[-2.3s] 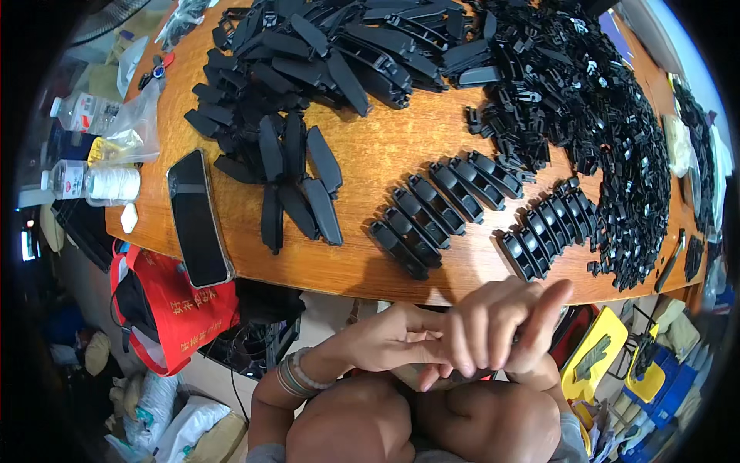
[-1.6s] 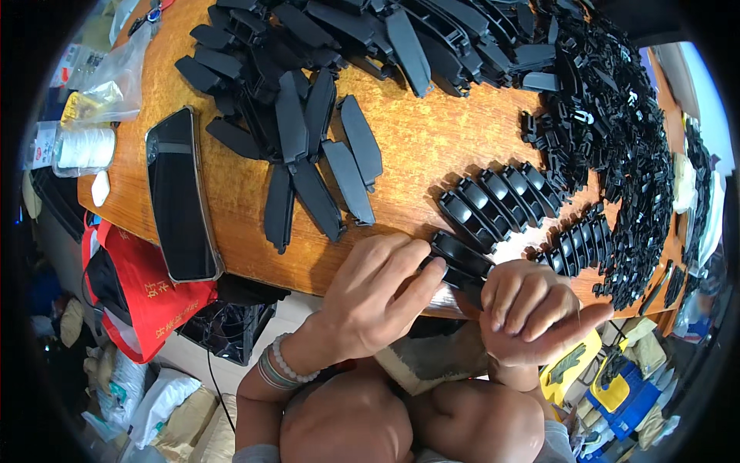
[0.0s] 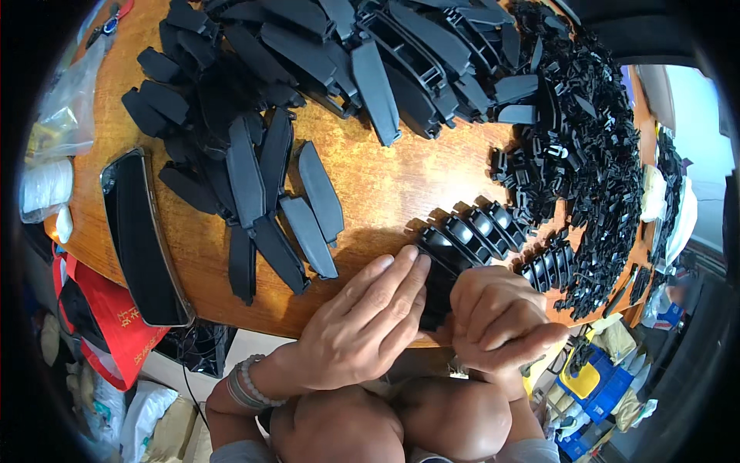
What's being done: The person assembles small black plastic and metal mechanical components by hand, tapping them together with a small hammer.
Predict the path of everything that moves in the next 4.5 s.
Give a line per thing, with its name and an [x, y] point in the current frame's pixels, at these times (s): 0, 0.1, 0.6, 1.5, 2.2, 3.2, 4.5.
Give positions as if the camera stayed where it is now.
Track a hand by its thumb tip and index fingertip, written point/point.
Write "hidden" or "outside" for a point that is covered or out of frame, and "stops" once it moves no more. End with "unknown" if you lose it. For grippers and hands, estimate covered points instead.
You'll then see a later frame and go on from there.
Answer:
row of black plastic assemblies: [468, 245] [468, 245] [468, 245] [468, 245] [468, 245] [467, 221] hidden
left hand: [415, 329]/[412, 293] [435, 341]/[427, 282] [441, 343]/[435, 278] [455, 320]/[469, 243] [468, 299]/[494, 228] [481, 280]/[518, 229] [464, 316]/[489, 298]
right hand: [581, 354]/[491, 350] [606, 311]/[513, 338] [599, 302]/[508, 325] [608, 291]/[519, 314] [619, 259]/[551, 292] [641, 287]/[584, 311] [603, 339]/[555, 362]

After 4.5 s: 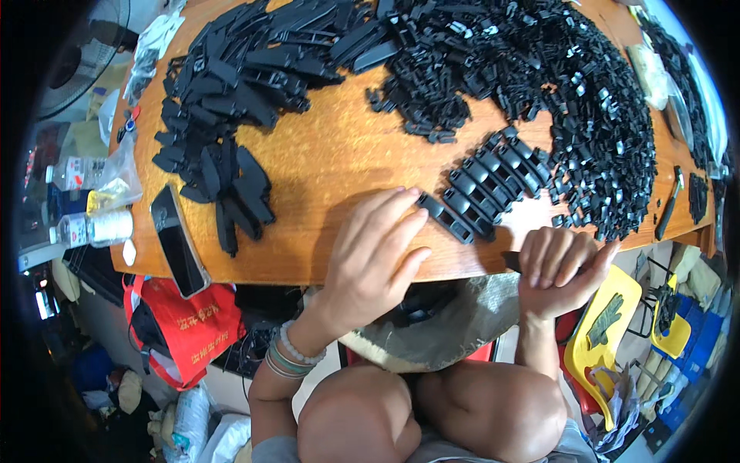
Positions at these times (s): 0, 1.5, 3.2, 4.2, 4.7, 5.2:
small black hammer: [512, 262] [501, 238] [512, 205] [519, 190] [542, 185] [541, 182]
left hand: [416, 247]/[420, 215] [443, 243]/[451, 216] [499, 269]/[488, 209] [506, 260]/[491, 193] [527, 262]/[515, 191] [526, 258]/[513, 194]
right hand: [622, 240]/[562, 289] [621, 251]/[546, 285] [626, 206]/[563, 247] [627, 190]/[570, 224] [641, 191]/[591, 224] [640, 191]/[586, 222]

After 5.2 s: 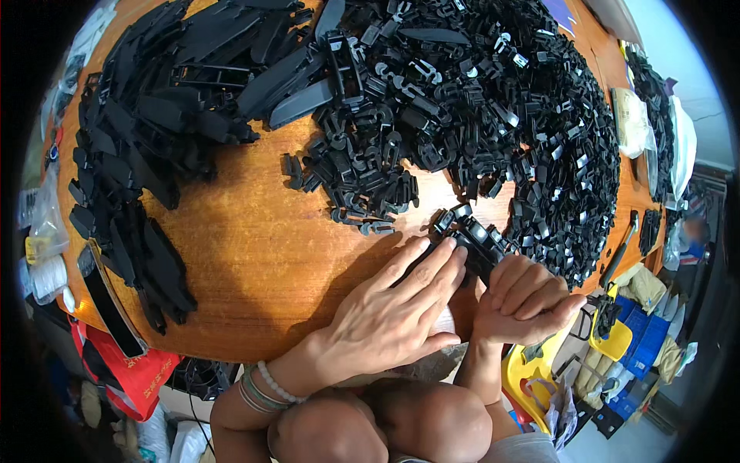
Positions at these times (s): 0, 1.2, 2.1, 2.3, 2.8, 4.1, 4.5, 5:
small black hammer: [482, 270] [560, 296] hidden hidden hidden hidden hidden hidden
row of black plastic assemblies: [460, 243] [428, 269] [371, 349] hidden hidden hidden hidden hidden
long black plastic housing: hidden hidden hidden hidden [384, 351] [395, 322] [398, 329] [392, 343]
left hand: [456, 338]/[449, 273] [395, 342]/[391, 273] [340, 381]/[339, 357] [345, 404]/[340, 385] [373, 336]/[371, 280] [380, 301]/[387, 262] [381, 311]/[381, 265] [375, 321]/[389, 289]
right hand: [591, 297]/[524, 319] [599, 249]/[549, 257] [447, 338]/[415, 313] [421, 377]/[385, 360] [468, 232]/[471, 212] [410, 290]/[403, 281] [411, 299]/[427, 293] [405, 322]/[401, 305]

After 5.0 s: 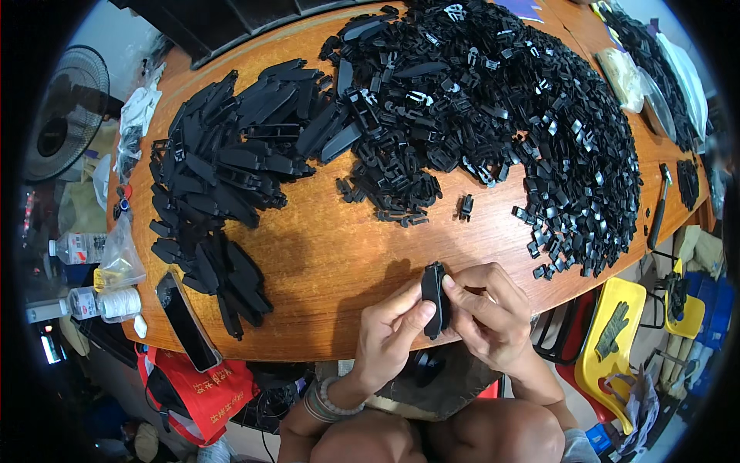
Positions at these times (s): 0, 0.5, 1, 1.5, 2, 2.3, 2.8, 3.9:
long black plastic housing: [435, 300] [441, 268] [439, 265] stops
long black plastic housing: hidden hidden hidden [340, 296] [354, 286] [411, 305] [437, 345] [428, 342]
left hand: [428, 303]/[439, 278] [197, 268]/[193, 245] [213, 195]/[200, 180] [246, 237]/[236, 213] [347, 306]/[342, 290] [400, 316]/[392, 299] [428, 352]/[431, 317] [424, 341]/[424, 297]
right hand: [456, 302]/[446, 280] [470, 276]/[470, 255] [471, 274]/[472, 246] [535, 214]/[532, 201] [525, 228]/[533, 219] [432, 316]/[445, 302] [462, 323]/[467, 313] [442, 340]/[442, 320]

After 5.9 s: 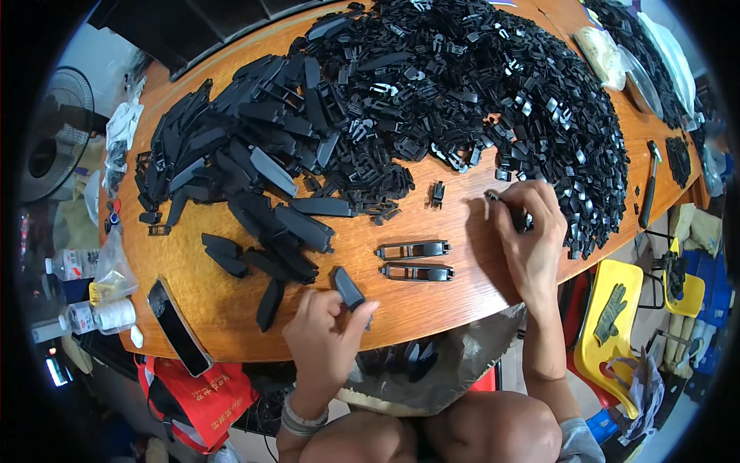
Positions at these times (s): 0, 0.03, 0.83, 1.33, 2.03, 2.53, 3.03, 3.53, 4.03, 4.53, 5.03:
long black plastic housing: [349, 291] [351, 289] [405, 310] [396, 313] [416, 303] [423, 299] stops
long black plastic housing: hidden hidden hidden hidden hidden [344, 275] [385, 293] [401, 300] [398, 301] [409, 315] [414, 322]
left hand: [365, 304]/[343, 304] [364, 303]/[343, 302] [405, 315]/[401, 262] [396, 315]/[405, 280] [304, 258]/[308, 217] [333, 280]/[341, 250] [367, 298]/[370, 246] [387, 304]/[393, 264] [390, 307]/[403, 267] [401, 320]/[423, 284] [300, 270]/[295, 240]
right hand: [499, 210]/[506, 203] [496, 214]/[502, 207] [433, 293]/[441, 282] [417, 327]/[412, 299] [450, 314]/[448, 289] [527, 209]/[524, 196] [502, 225]/[508, 218] [417, 299]/[426, 281] [423, 304]/[430, 291] [426, 315]/[426, 292] [448, 331]/[448, 312]

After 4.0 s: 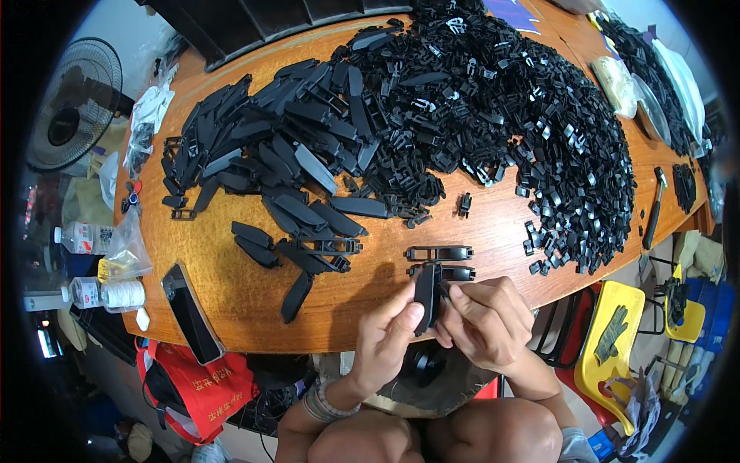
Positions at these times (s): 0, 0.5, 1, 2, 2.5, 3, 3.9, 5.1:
long black plastic housing: [427, 297] [436, 310] [435, 321] [440, 268] stops
long black plastic housing: hidden hidden hidden [424, 306] [427, 303] [430, 309] [446, 285] [446, 285]
long black plastic housing: hidden hidden hidden [323, 251] [323, 251] [323, 251] [353, 261] [441, 340]
left hand: [415, 305]/[427, 269] [425, 316]/[446, 286] [330, 265]/[329, 236] [417, 300]/[427, 280] [422, 301]/[430, 276] [425, 305]/[436, 288] [346, 277]/[346, 252] [443, 321]/[454, 313]
right hand: [446, 303]/[456, 289] [448, 314]/[453, 290] [463, 334]/[465, 315] [523, 235]/[530, 225] [448, 290]/[454, 276] [455, 312]/[442, 287] [536, 256]/[534, 236] [468, 320]/[454, 295]

